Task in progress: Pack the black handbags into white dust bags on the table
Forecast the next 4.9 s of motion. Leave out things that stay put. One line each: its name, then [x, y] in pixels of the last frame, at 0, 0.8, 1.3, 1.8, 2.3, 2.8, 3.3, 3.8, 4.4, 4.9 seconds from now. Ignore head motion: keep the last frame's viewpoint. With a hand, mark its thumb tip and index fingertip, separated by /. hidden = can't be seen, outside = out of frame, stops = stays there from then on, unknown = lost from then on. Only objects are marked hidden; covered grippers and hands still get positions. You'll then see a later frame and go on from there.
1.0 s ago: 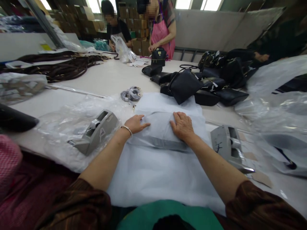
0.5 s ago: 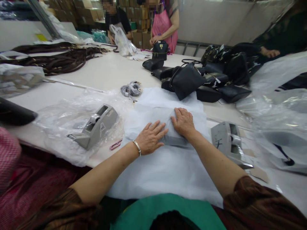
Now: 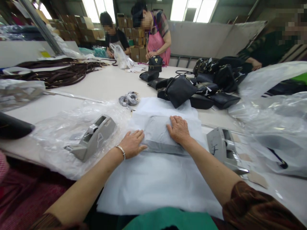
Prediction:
left hand: [147, 144]/[147, 133] [169, 130]/[169, 119] [169, 129]/[168, 119] [169, 128]/[168, 118] [170, 131]/[168, 120] [170, 131]/[169, 120] [170, 128]/[168, 118] [170, 127]/[167, 118] [169, 129]/[168, 119] [169, 130]/[168, 119]
right hand: [168, 125]/[171, 117] [174, 124]/[178, 116] [186, 129]/[187, 124] [254, 155]/[245, 158] [188, 131]/[186, 124] [174, 129]/[177, 121] unknown

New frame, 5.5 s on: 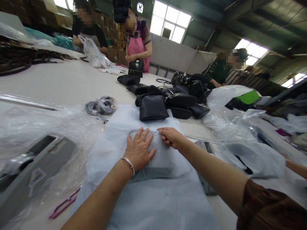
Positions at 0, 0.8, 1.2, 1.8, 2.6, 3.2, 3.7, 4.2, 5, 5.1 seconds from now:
left hand: [155, 149]/[154, 135] [155, 148]/[153, 135] [154, 149]/[153, 135] [155, 149]/[153, 135] [155, 150]/[154, 135] [139, 139]/[139, 128] [139, 136]/[139, 126] [140, 136]/[140, 126] [139, 139]/[140, 128] [140, 139]/[140, 128]

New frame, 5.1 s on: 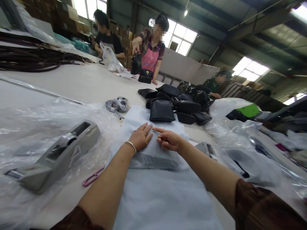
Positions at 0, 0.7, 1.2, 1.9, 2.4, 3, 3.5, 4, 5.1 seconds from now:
black handbag wrapped in white dust bag: [155, 149] [155, 149] [155, 149] [155, 149] [155, 149] [159, 147] [161, 146] [161, 146] [163, 144]
left hand: [152, 134]/[152, 125] [151, 135]/[153, 129] [152, 135]/[152, 132] [151, 135]/[152, 132] [152, 134]/[153, 132] [152, 133]/[152, 131] [153, 134]/[153, 130] [158, 134]/[157, 126] [151, 145]/[149, 144]
right hand: [158, 137]/[153, 129] [157, 136]/[152, 128] [163, 126]/[160, 118] [150, 128]/[149, 130] [172, 119]/[168, 124] [180, 129]/[174, 129] [186, 142]/[187, 132] [182, 160]/[183, 147] [179, 150]/[179, 149]

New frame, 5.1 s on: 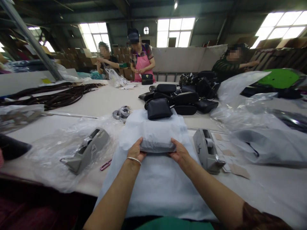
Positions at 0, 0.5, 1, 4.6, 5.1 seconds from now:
black handbag wrapped in white dust bag: [157, 137] [156, 123] [175, 110] outside hidden
left hand: [143, 138]/[143, 138] [140, 124]/[141, 122] unknown
right hand: [170, 139]/[172, 138] [170, 123]/[172, 122] [202, 113]/[204, 115] outside unknown

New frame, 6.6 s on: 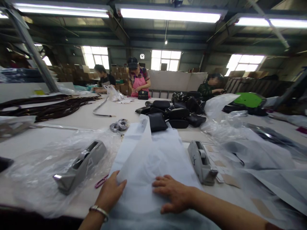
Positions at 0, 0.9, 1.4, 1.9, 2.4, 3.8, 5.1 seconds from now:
empty white dust bag: [151, 169] [150, 162] [150, 149] stops
black handbag with gold zipper: [157, 122] [157, 122] [157, 122] [157, 122] [155, 123] [159, 129] [159, 140]
right hand: [162, 217]/[151, 193] [120, 171]/[119, 158] [123, 169]/[116, 160] [132, 162]/[127, 155] [148, 120]/[147, 111] [159, 131]/[157, 132] [161, 140]/[163, 139]

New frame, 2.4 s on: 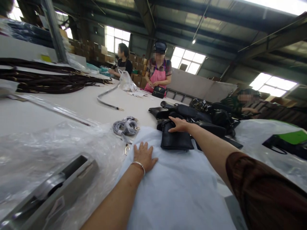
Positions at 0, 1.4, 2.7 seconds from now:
black handbag with gold zipper: [176, 136] [189, 152] [181, 166]
right hand: [169, 131]/[169, 116] [196, 164]/[190, 161] [194, 178]/[193, 173]

